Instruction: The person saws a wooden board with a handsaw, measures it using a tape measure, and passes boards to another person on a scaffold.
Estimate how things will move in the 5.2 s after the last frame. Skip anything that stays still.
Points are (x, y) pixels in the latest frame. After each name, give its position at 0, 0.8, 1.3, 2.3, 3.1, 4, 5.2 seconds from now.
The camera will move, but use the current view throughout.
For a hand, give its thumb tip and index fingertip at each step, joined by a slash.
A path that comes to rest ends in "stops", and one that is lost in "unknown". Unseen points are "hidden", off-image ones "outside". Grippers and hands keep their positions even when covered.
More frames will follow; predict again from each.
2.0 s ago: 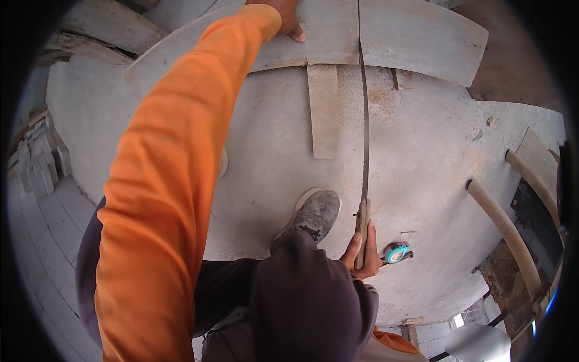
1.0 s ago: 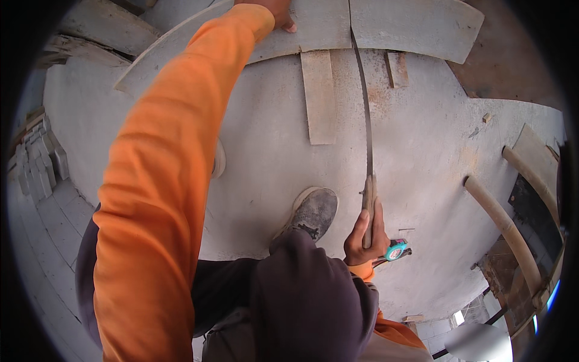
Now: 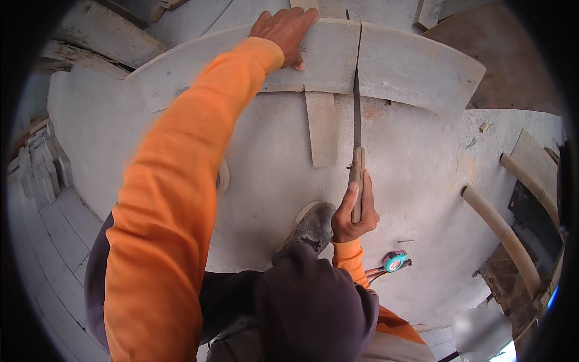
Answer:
handsaw with wooden handle: (357, 136) (358, 105) (358, 150) (352, 119) (361, 115) (411, 191) hidden
long wide wooden board: (271, 74) (276, 69) (276, 65) (264, 63) (251, 64) (230, 97) (230, 97)
left hand: (298, 62)/(307, 25) (290, 50)/(299, 14) (291, 50)/(296, 15) (287, 53)/(287, 17) (284, 57)/(286, 20) (361, 52)/(345, 44) unknown
right hand: (355, 186)/(367, 171) (356, 167)/(368, 153) (357, 193)/(368, 181) (361, 165)/(371, 152) (367, 186)/(383, 175) (360, 227)/(383, 217) unknown

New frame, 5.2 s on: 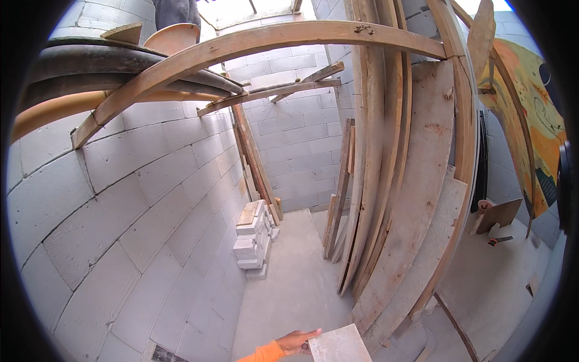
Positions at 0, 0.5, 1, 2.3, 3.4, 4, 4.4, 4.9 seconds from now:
short rectangular wooden board: (340, 348) (278, 167) (249, 38) hidden hidden hidden hidden hidden
left hand: (318, 330)/(321, 339) (211, 318)/(221, 325) (199, 279)/(205, 284) (212, 269)/(212, 267) outside outside outside outside
right hand: outside (322, 213)/(322, 209) (271, 50)/(271, 49) (258, 132)/(256, 134) unknown

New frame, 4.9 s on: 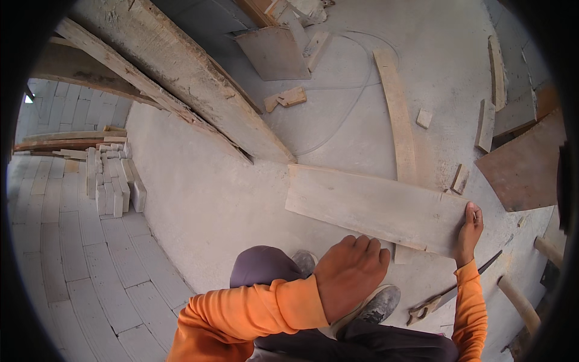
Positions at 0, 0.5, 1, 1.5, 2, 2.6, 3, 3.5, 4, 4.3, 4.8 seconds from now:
long wide wooden board: (375, 208) (409, 223) (409, 223) (405, 218) (415, 231) stops
teal and pink tape measure: (439, 337) (439, 337) (439, 337) (442, 335) (406, 269) (384, 266) (382, 223) (394, 188) (394, 192) (392, 190) (391, 185)
left hand: (370, 276)/(371, 261) (344, 313)/(357, 288) (350, 210)/(350, 192) (370, 252)/(369, 243) (417, 285)/(417, 256) (383, 284)/(394, 255) (380, 232)/(382, 218) (400, 199)/(396, 190) (397, 196)/(395, 190) (396, 192)/(395, 187) (395, 189)/(394, 185)
right hand: (471, 205)/(466, 205) (504, 258)/(506, 246) (443, 323)/(450, 331) (435, 335)/(450, 335) (400, 277)/(419, 259) (395, 271)/(398, 264) (460, 250)/(462, 248) (479, 219)/(479, 220) (477, 222)/(478, 224) (478, 223)/(479, 224) (471, 314)/(469, 316)

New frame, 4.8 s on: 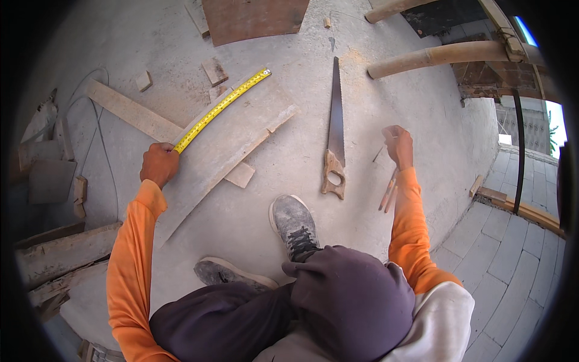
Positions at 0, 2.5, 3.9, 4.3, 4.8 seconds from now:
teal and pink tape measure: (168, 154) (200, 162) (187, 188) (185, 181) (187, 194)
thin metal nail: (378, 154) hidden (266, 66) stops
left hand: (171, 152)/(173, 149) (198, 163)/(193, 155) (188, 174)/(188, 176) (182, 178)/(182, 180) (180, 175)/(177, 177)
right hand: (381, 128)/(384, 130) (324, 80)/(322, 72) (261, 71)/(264, 70) stops

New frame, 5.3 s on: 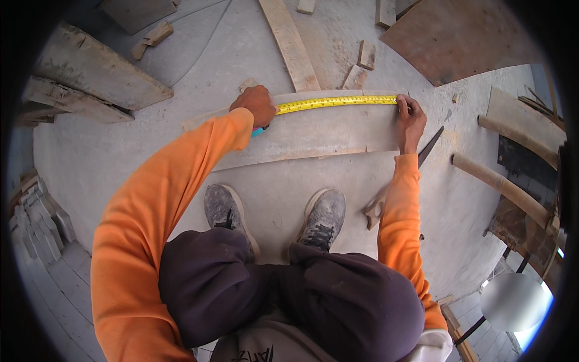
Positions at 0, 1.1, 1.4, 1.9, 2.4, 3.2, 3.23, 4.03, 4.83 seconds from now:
teal and pink tape measure: (260, 129) (265, 121) (265, 119) (266, 120) (266, 121) (267, 120) (267, 120) (250, 132) (262, 173)
thin metal nail: (409, 98) (302, 84) (293, 89) (296, 90) (300, 86) (298, 87) (299, 87) (398, 119) (406, 155)
left hand: (273, 112)/(265, 109) (272, 107)/(265, 104) (265, 109)/(264, 104) (273, 108)/(263, 107) (268, 108)/(267, 105) (268, 108)/(266, 104) (270, 108)/(265, 104) (272, 108)/(267, 109) (286, 155)/(281, 156)
right hand: (401, 97)/(401, 97) (295, 88)/(289, 86) (290, 93)/(290, 90) (289, 95)/(292, 92) (293, 86)/(294, 85) (292, 91)/(292, 89) (292, 89)/(292, 87) (397, 123)/(400, 120) (406, 157)/(407, 151)

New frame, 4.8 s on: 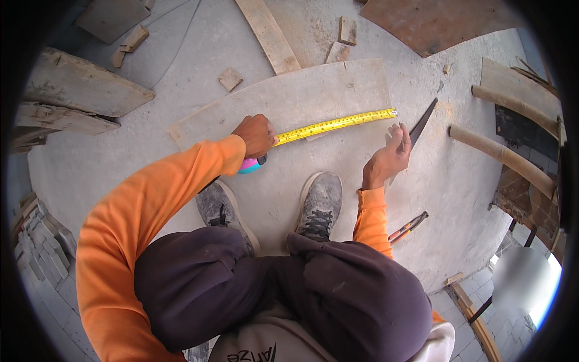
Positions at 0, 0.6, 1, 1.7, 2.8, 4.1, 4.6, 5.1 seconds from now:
teal and pink tape measure: (252, 163) (247, 166) (250, 166) (254, 162) (257, 158) (258, 152) stops
thin metal nail: (401, 129) (403, 130) (393, 123) (391, 126) hidden (298, 126) stops
left hand: (274, 141)/(270, 142) (272, 144)/(268, 144) (273, 145)/(268, 146) (270, 142)/(262, 139) (270, 142)/(262, 134) (275, 145)/(262, 132) (268, 138)/(266, 134) (269, 138)/(267, 133)
right hand: (400, 131)/(401, 125) (406, 127)/(407, 120) (398, 116)/(400, 109) (396, 118)/(398, 112) (368, 112)/(365, 104) (288, 131)/(290, 126) stops

